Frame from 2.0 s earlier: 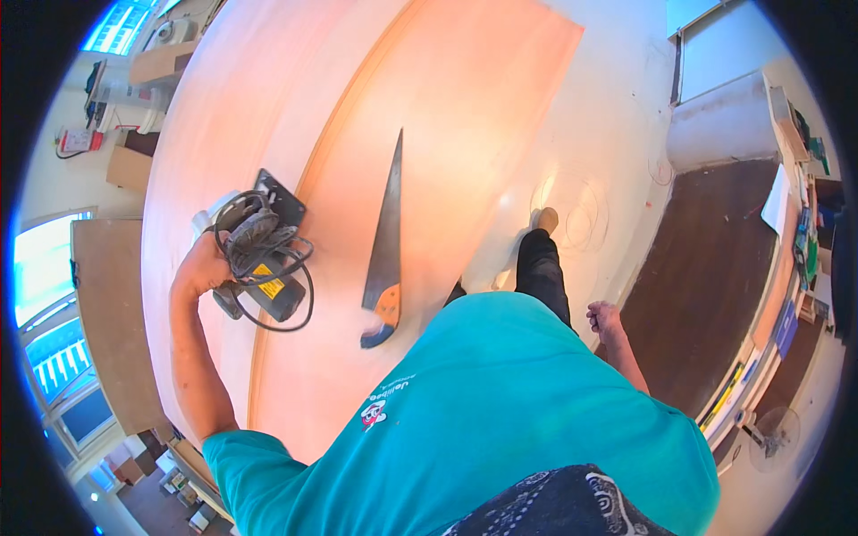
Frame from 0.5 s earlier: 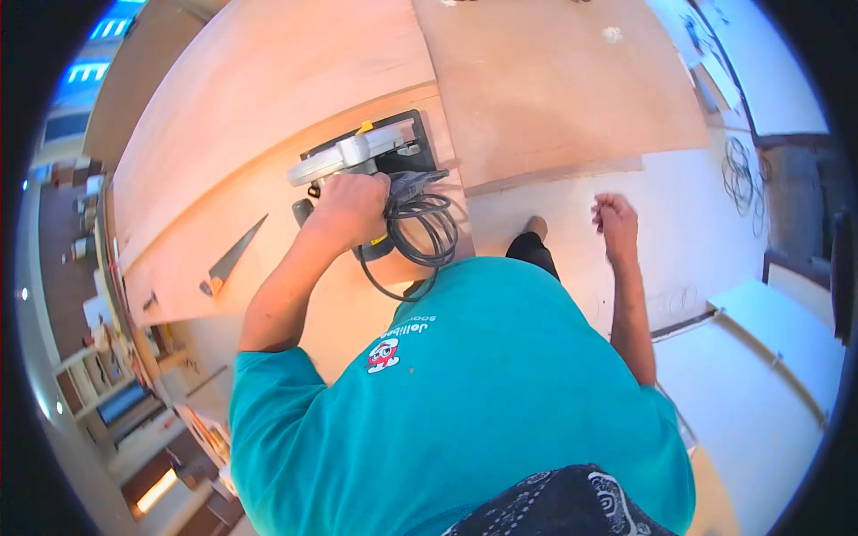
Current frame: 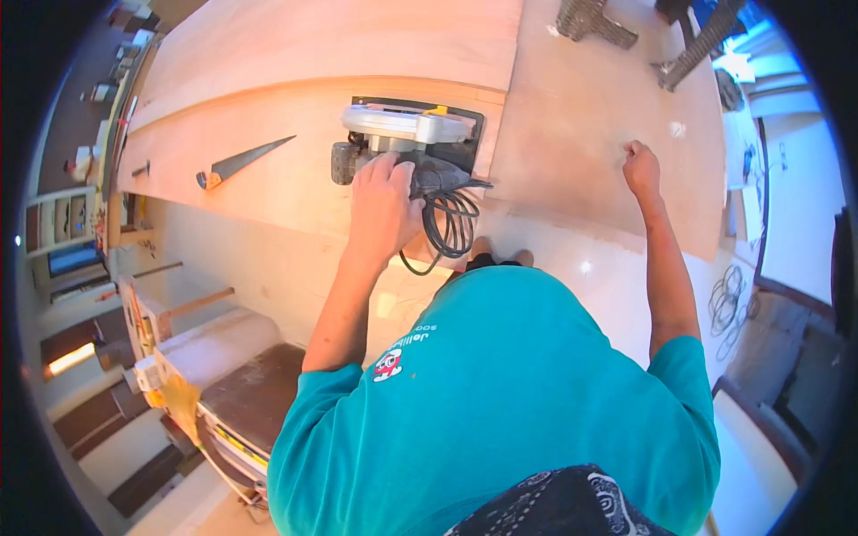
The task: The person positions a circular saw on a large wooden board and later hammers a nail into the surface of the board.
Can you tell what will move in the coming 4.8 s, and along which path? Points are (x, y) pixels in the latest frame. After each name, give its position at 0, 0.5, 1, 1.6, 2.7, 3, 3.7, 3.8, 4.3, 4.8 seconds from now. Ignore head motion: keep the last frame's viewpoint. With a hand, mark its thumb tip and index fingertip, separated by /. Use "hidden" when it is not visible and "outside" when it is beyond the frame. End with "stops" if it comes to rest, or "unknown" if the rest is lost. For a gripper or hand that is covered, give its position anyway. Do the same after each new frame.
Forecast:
grey circular saw: (409, 150) (358, 270) stops
coiled black power cord: (445, 228) (445, 228) (445, 228) (445, 228) (445, 228) (445, 228) (445, 228) (445, 228) (390, 347) (390, 330)
long plywood board: (295, 163) (295, 163) (280, 158) (269, 202) (263, 220) (264, 221) (294, 233) stops
wide plywood sheet: (335, 40) (335, 40) (335, 40) (335, 40) (365, 44) (362, 45) (377, 92) stops
left hand: (415, 200)/(410, 166) (394, 259)/(408, 259) (407, 234)/(421, 220) (369, 309)/(384, 301) (365, 327)/(378, 323) (369, 325)/(385, 325) (370, 380)/(362, 380) (381, 362)/(354, 368) (386, 339)/(380, 336) (379, 322)/(364, 312)
right hand: (632, 149)/(627, 143) (541, 184)/(537, 188) (479, 195)/(467, 208) (433, 301)/(437, 300) (483, 113)/(492, 95) (481, 116)/(491, 85) (463, 149)/(458, 123) (453, 189)/(440, 163) (434, 296)/(415, 288) (430, 348)/(396, 336)

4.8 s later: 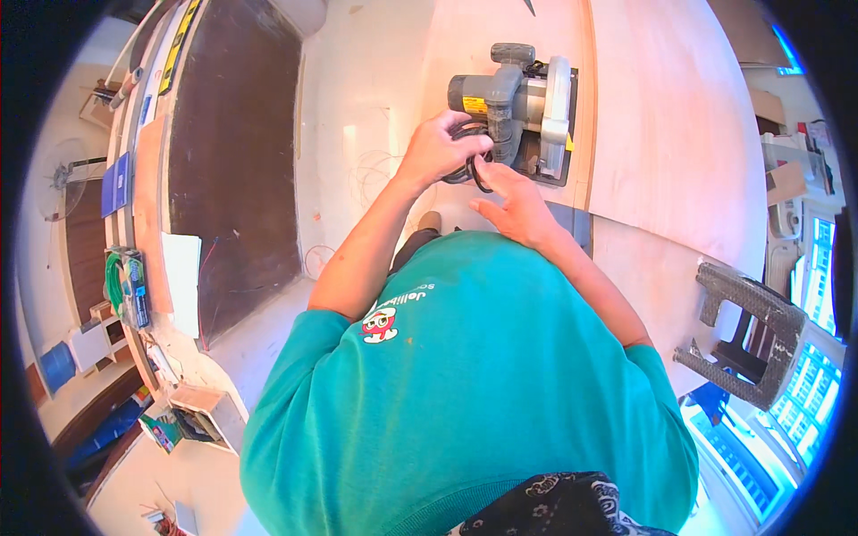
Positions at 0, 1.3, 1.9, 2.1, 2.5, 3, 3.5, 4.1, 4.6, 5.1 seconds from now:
coiled black power cord: (468, 154) (478, 176) (482, 154) (480, 161) (488, 149) (481, 138) (461, 126) (467, 133) (460, 136) (481, 125)
left hand: (484, 142)/(476, 121) (480, 141)/(472, 127) (482, 122)/(483, 114) (477, 123)/(468, 124) (475, 129)/(470, 118) (477, 149)/(462, 108) (405, 137)/(389, 116) (354, 80)/(353, 77) (397, 24)/(398, 21) outside
right hand: (473, 205)/(476, 163) (485, 141)/(510, 124) (486, 139)/(503, 120) (486, 147)/(501, 122) (480, 156)/(508, 119) (504, 171)/(521, 161) (485, 168)/(491, 159) (484, 143)/(491, 166) (465, 135)/(475, 158) (473, 126)/(488, 143)

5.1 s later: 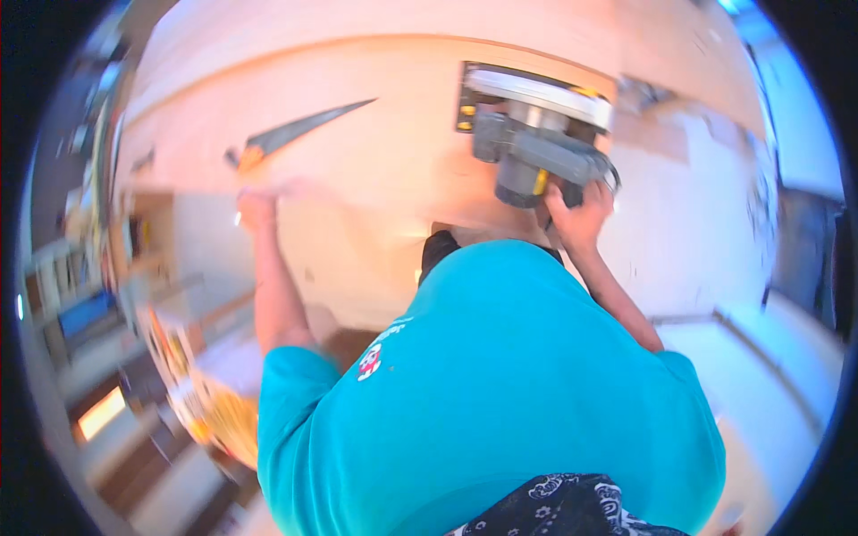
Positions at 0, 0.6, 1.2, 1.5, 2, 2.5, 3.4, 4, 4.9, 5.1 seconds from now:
hand saw with orange handle: (288, 133) (309, 123) (285, 171) (420, 312) (511, 335) (537, 332) (550, 330) (545, 274) (550, 279) (540, 302)
coiled black power cord: (579, 192) (593, 193) (584, 188) (598, 191) (598, 183) (600, 184) (602, 185) (605, 180) (605, 186) (605, 178)
left hand: (265, 185)/(258, 190) (254, 155)/(252, 146) (258, 223)/(259, 209) (280, 311)/(283, 268) (335, 315)/(397, 300) (367, 317)/(424, 296) (380, 317)/(442, 297) (439, 285)/(489, 267) (438, 289)/(490, 268) (414, 305)/(466, 286)
right hand: (555, 191)/(573, 178) (568, 179)/(594, 184) (562, 174)/(581, 174) (565, 178)/(592, 178) (546, 172)/(572, 164) (550, 172)/(575, 162) (549, 174)/(580, 162) (554, 165)/(589, 160) (549, 169)/(582, 153) (552, 166)/(590, 152)

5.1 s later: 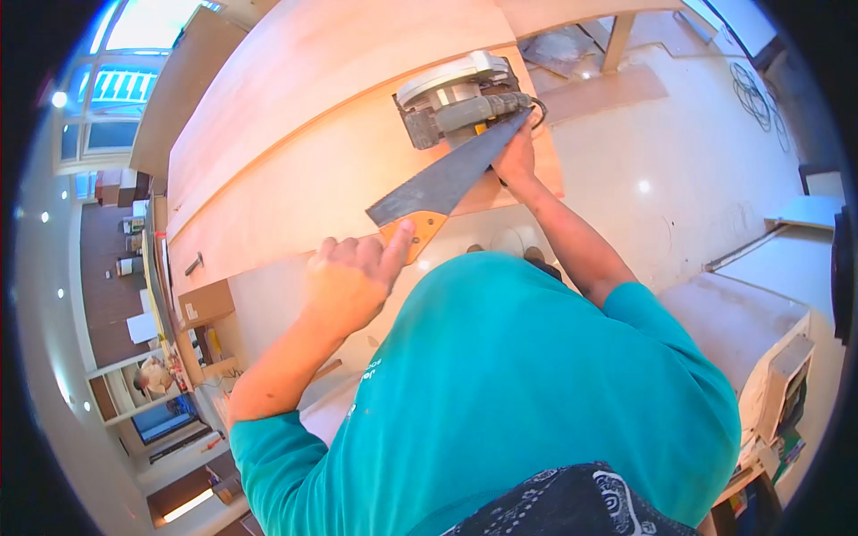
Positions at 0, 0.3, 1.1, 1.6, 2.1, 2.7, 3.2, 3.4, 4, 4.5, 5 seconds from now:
hand saw with orange handle: (436, 188) (431, 192) (430, 195) (438, 186) (424, 195) (487, 148) (505, 141) (504, 155) (473, 176) (496, 145) (467, 185)
coiled black power cord: (535, 117) (528, 120) (533, 120) (529, 126) (516, 139) (517, 144) (519, 145) (518, 148) (515, 144) (517, 137) (520, 145)
left hand: (378, 260)/(405, 224) (373, 259)/(399, 223) (366, 268)/(395, 234) (370, 257)/(399, 221) (355, 269)/(383, 226) (442, 200)/(459, 208) (471, 186)/(472, 176) (473, 204)/(472, 178) (437, 234)/(439, 217) (478, 192)/(470, 180) (430, 251)/(433, 235)
right hand: (484, 133)/(510, 106) (483, 140)/(500, 116) (490, 139)/(500, 120) (494, 147)/(505, 127) (498, 145)/(511, 116) (503, 151)/(512, 137) (503, 151)/(510, 139) (501, 150)/(510, 139) (506, 152)/(507, 138) (507, 153)/(506, 131) (524, 154)/(518, 130)

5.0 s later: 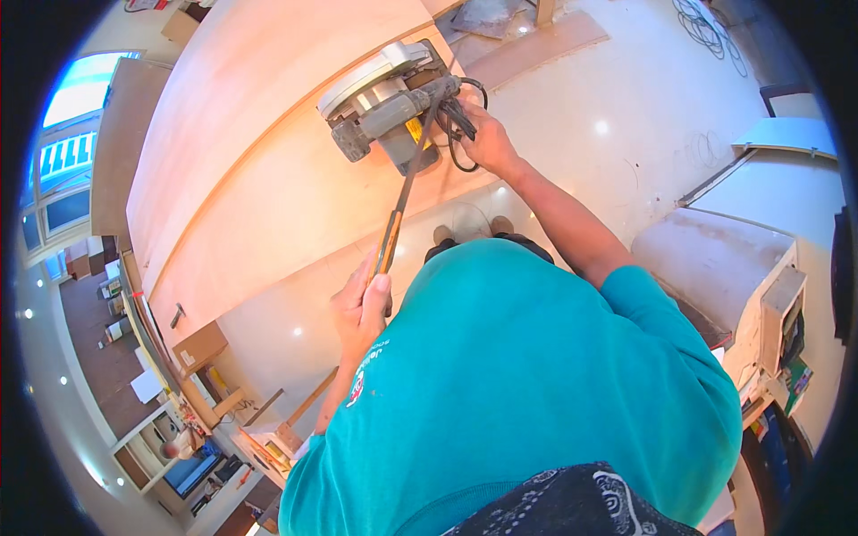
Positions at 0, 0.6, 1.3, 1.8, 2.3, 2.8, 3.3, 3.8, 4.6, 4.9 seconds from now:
grey circular saw: (386, 105) (386, 105) (386, 105) (386, 105) (386, 105) (386, 105) (386, 105) (396, 99) (390, 87) (385, 91)
hand saw with orange handle: (405, 194) (273, 233) (285, 205) stops
coiled black power cord: (459, 127) (520, 129) (572, 179) (572, 186) (519, 207) (500, 102) stops
left hand: (382, 273)/(383, 252) (302, 255)/(292, 261) (331, 222)/(316, 231) (333, 225)/(312, 227) (337, 231)/(318, 233) (364, 219)/(354, 215) (454, 163)/(437, 143) (406, 98)/(393, 103) (405, 97)/(384, 112) (414, 95)/(398, 115)
right hand: (464, 135)/(453, 111) (547, 117)/(518, 82) (599, 178)/(588, 151) (592, 187)/(586, 179) (551, 212)/(542, 215) (561, 211)/(552, 214) (609, 179)/(606, 179) (606, 77)/(599, 78) (549, 26)/(544, 30) outside

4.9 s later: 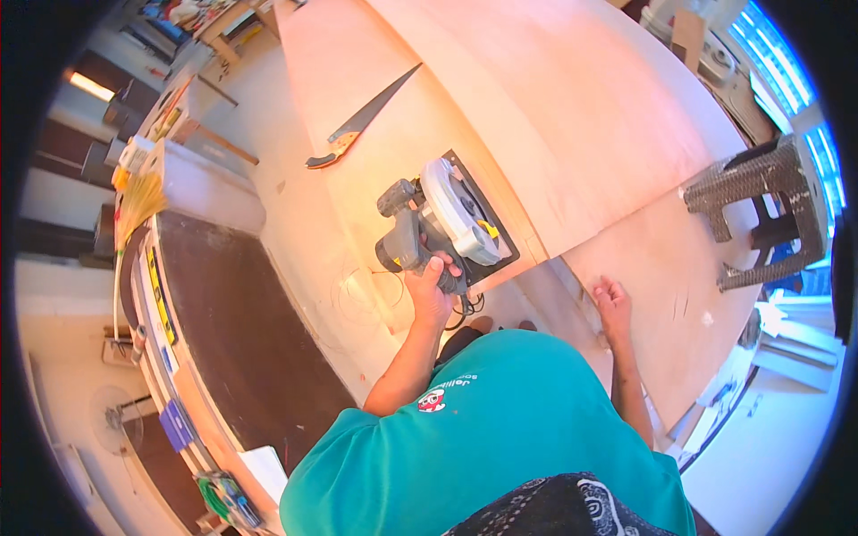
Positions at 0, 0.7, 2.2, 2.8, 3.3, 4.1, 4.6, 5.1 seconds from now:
grey circular saw: (442, 225) (507, 291) (536, 318) (536, 319) (530, 318) (526, 306) (530, 300) (533, 299)
left hand: (433, 255)/(425, 235) (509, 316)/(484, 289) (554, 356)/(538, 348) (561, 367)/(541, 337) (561, 367)/(543, 350) (543, 361)/(529, 350) (547, 358)/(531, 347) (541, 350)/(530, 344)
right hand: (598, 290)/(596, 282) (602, 211)/(616, 192) (598, 216)/(612, 193) (533, 369)/(528, 347) (528, 369)/(523, 354) (512, 369)/(503, 363) (515, 364)/(506, 358) (526, 369)/(524, 360)

